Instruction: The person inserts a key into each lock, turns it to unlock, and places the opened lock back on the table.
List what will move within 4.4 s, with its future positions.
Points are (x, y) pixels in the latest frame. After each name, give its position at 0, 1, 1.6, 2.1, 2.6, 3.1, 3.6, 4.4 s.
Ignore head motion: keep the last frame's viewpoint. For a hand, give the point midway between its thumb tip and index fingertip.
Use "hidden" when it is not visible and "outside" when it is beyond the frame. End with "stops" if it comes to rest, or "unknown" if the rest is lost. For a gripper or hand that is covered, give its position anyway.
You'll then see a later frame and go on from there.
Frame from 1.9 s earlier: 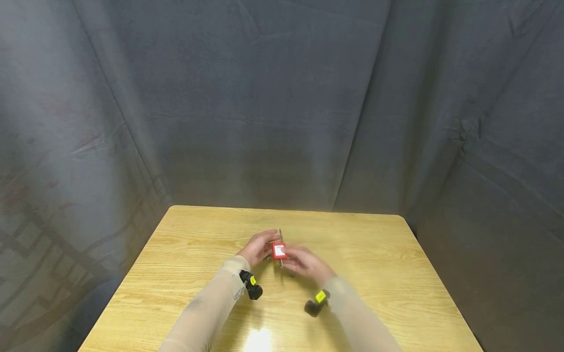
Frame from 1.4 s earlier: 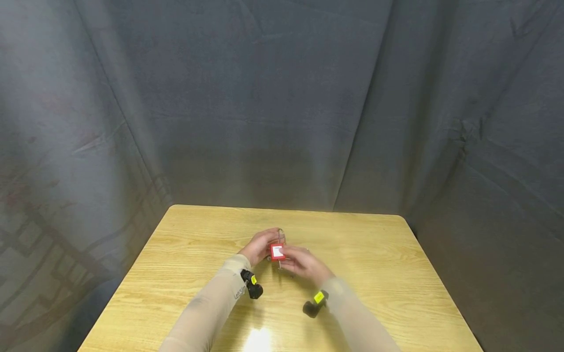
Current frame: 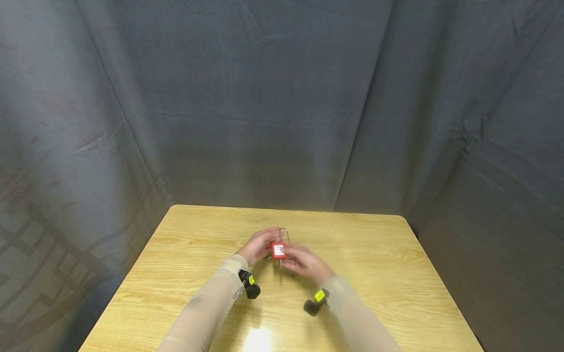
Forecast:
red padlock with key: (279, 250) (282, 251) (281, 252) (281, 252) (279, 258) stops
left hand: (280, 232) (252, 243) (246, 248) stops
right hand: (284, 251) (288, 250) (287, 251) (286, 252) (283, 258) stops

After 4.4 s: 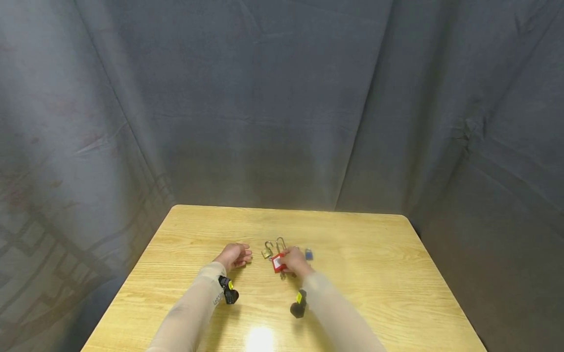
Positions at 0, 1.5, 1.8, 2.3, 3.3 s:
right hand: (282, 261) (278, 264) (279, 268) (280, 271) (297, 248)

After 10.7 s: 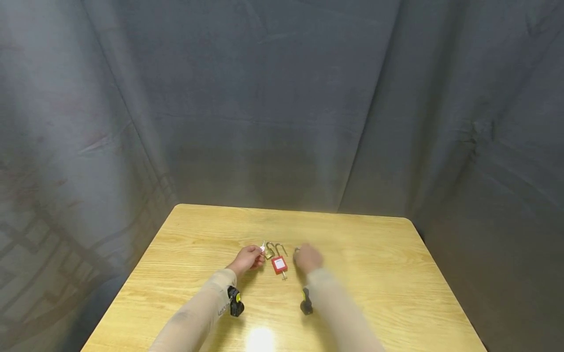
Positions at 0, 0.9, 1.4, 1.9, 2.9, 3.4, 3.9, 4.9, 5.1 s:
small silver key: (263, 247) (260, 245) (259, 244) (259, 245) (260, 246) (261, 246) (260, 245) (268, 251) (275, 254)
left hand: (264, 256) (262, 253) (261, 253) (261, 253) (263, 254) (262, 254) (263, 254) (271, 258) (278, 262)
right hand: (302, 262) (296, 255) (295, 249) (297, 244) unknown

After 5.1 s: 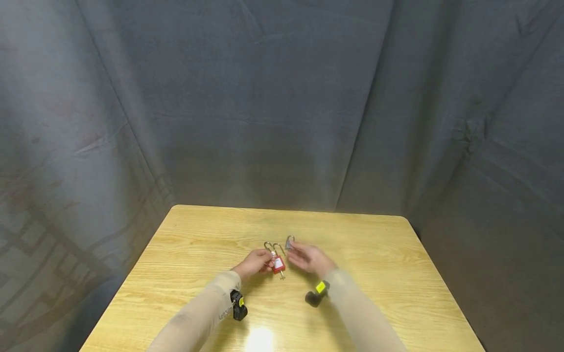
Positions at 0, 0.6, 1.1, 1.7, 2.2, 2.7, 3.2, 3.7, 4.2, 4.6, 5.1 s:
small silver key: (273, 253) (284, 254) (285, 253) (285, 251) (285, 251) (285, 251) (286, 250) (287, 252) (289, 253) (289, 256) (286, 257)
left hand: (276, 261) (287, 263) (289, 260) (288, 258) (289, 259) (290, 258) (294, 254) (294, 258) (290, 254) (282, 241) (289, 241)

